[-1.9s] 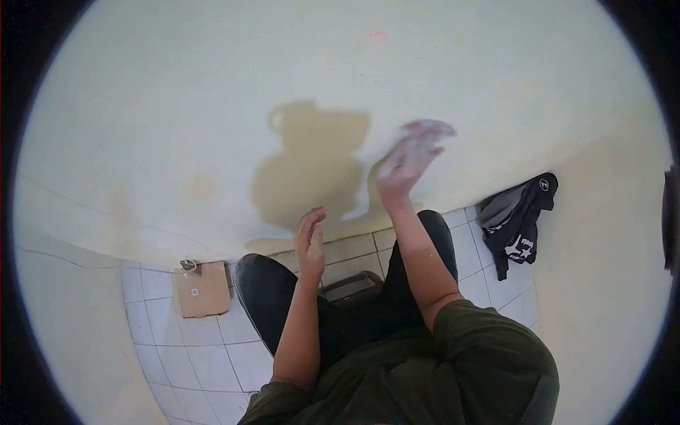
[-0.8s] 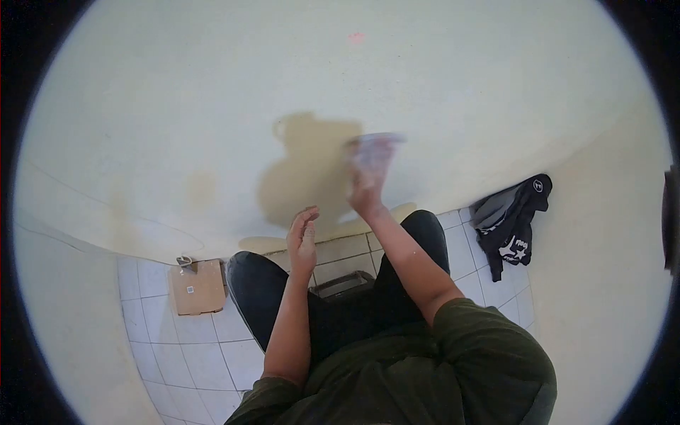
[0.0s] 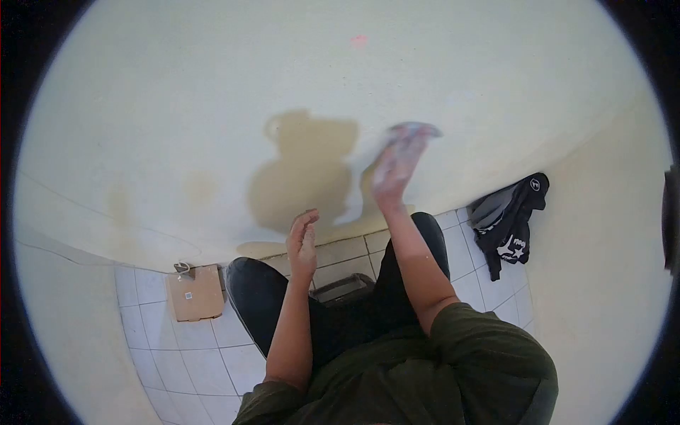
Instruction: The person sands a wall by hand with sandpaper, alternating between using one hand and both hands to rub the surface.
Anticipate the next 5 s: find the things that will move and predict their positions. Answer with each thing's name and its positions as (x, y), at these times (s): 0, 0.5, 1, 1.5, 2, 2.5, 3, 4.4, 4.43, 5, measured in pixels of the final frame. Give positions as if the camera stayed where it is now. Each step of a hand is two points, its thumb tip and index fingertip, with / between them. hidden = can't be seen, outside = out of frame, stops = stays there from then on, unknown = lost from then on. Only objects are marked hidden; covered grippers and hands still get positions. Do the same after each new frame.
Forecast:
gray sandpaper sheet: (412, 136) (425, 138) (422, 135) (369, 148) (342, 163) (351, 170) (350, 169) (247, 184) (261, 182) (271, 199)
left hand: (312, 225)/(316, 214) (309, 228)/(313, 216) (311, 224)/(315, 213) (312, 227)/(317, 216) (355, 217)/(345, 182) (368, 182)/(342, 160) (373, 167)/(341, 157) (274, 182)/(253, 167) (291, 189)/(279, 170) (279, 214)/(273, 193)
right hand: (386, 149)/(401, 126) (397, 141)/(415, 122) (398, 152)/(416, 128) (353, 174)/(346, 151) (339, 198)/(341, 165) (389, 190)/(391, 167) (419, 187)/(426, 168) (398, 201)/(401, 182) (397, 202)/(398, 183) (371, 206)/(368, 188)

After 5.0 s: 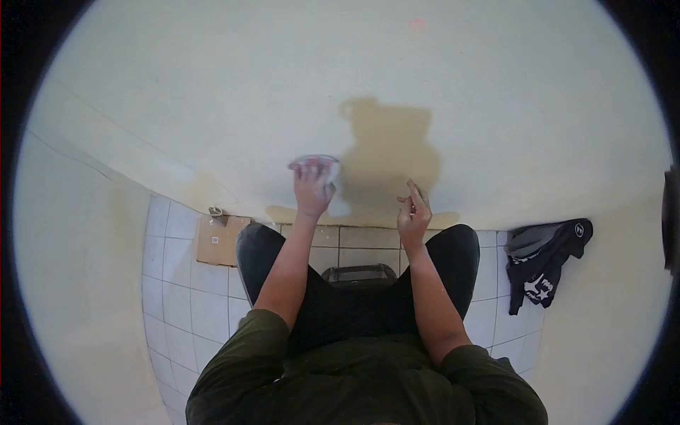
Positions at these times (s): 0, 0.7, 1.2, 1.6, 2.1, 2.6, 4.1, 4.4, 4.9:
gray sandpaper sheet: (316, 167) (309, 167) (268, 159) (255, 166) (259, 161) (268, 166) (343, 164) (322, 159) (378, 170)
left hand: (319, 184)/(319, 162) (316, 182)/(321, 164) (276, 167)/(255, 149) (281, 167)/(258, 154) (283, 164)/(260, 149) (284, 171)/(267, 161) (355, 180)/(355, 153) (343, 176)/(329, 149) (382, 188)/(385, 166)
right hand: (410, 199)/(410, 179) (388, 202)/(386, 182) (389, 200)/(386, 178) (384, 202)/(381, 180) (389, 206)/(388, 185) (392, 203)/(391, 183) (400, 221)/(395, 225) (417, 201)/(409, 205) (422, 191)/(411, 193)

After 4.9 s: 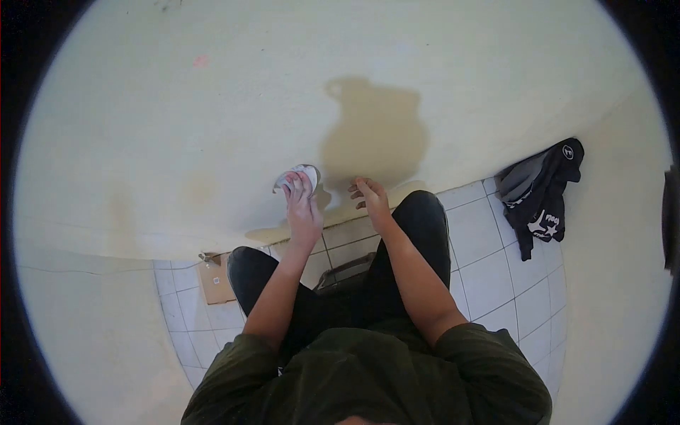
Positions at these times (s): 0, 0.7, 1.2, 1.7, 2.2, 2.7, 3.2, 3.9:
gray sandpaper sheet: (299, 178) (346, 175) (329, 155) (367, 137) (293, 143) (399, 65) (381, 123) (360, 149)
left hand: (310, 194)/(303, 172) (292, 220)/(305, 213) (283, 216)/(294, 209) (286, 212)/(300, 207) (286, 210)/(300, 204) (292, 211)/(304, 205) stops
right hand: (358, 179)/(351, 184) (343, 196)/(348, 173) (316, 161)/(325, 138) (323, 140)/(350, 118) (300, 143)/(289, 123) (376, 81)/(387, 49) (336, 130)/(346, 107) (334, 163)/(345, 138)

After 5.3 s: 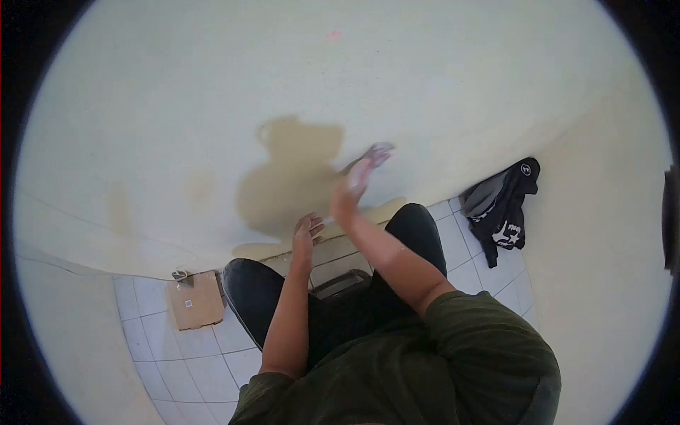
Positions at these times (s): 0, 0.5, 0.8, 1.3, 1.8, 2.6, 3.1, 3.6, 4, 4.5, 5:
gray sandpaper sheet: (374, 155) (384, 158) (429, 152) (432, 151) (425, 144) (359, 160) (356, 150) (435, 123) (356, 141) (349, 182) (343, 188)
left hand: (307, 216)/(315, 214) (307, 218)/(315, 216) (295, 223)/(302, 219) (297, 222)/(305, 217) (317, 223)/(307, 200) (317, 222)/(280, 200) (313, 219)/(280, 197) (310, 216)/(281, 196) stops
right hand: (364, 162)/(381, 146) (377, 155)/(396, 150) (431, 141)/(435, 143) (430, 137)/(444, 141) (411, 136)/(431, 137) (337, 159)/(370, 151) (336, 167)/(355, 144) (420, 127)/(443, 118) (348, 159)/(337, 140) (339, 196)/(331, 180) (335, 204)/(321, 190)

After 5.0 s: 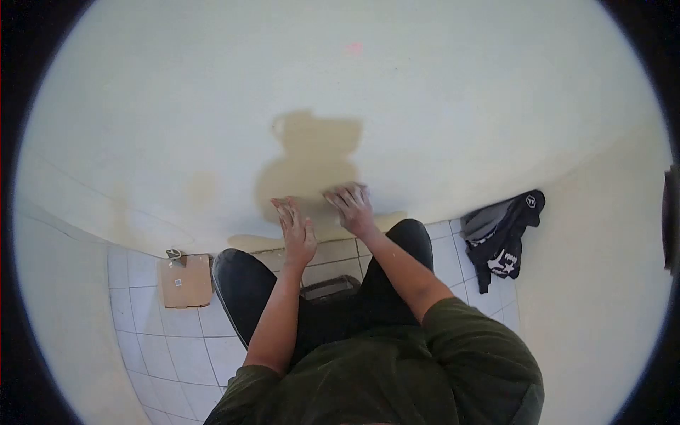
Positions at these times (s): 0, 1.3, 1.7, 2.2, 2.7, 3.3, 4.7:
gray sandpaper sheet: (346, 195) (375, 182) (369, 167) (373, 180) (361, 185) (372, 186) (377, 199)
left hand: (307, 220)/(289, 197) (315, 225)/(297, 199) (314, 220)/(294, 195) (316, 220)/(298, 195) (317, 230)/(294, 212) (308, 222)/(288, 202) (291, 220)/(265, 199)
right hand: (337, 210)/(325, 194) (358, 194)/(358, 175) (346, 181)/(350, 159) (359, 189)/(378, 173) (341, 189)/(364, 177) (363, 189)/(385, 179) (361, 183)/(380, 186)

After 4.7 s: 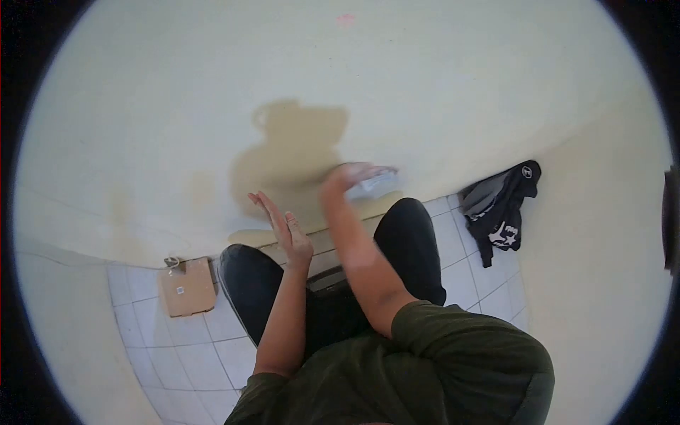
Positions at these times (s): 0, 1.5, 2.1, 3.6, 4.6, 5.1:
gray sandpaper sheet: (374, 182) (367, 178) (366, 172) (308, 145) (261, 141) (275, 116)
left hand: (289, 212)/(259, 193) (363, 224)/(366, 208) (372, 161)/(378, 165) (341, 136)/(304, 134) (293, 143)/(261, 124) (292, 134)/(283, 103)
right hand: (356, 166)/(375, 167) (390, 172)/(381, 171) (397, 176)/(386, 175) (400, 187)/(389, 182) (387, 185)/(374, 182) (380, 184)/(368, 182)

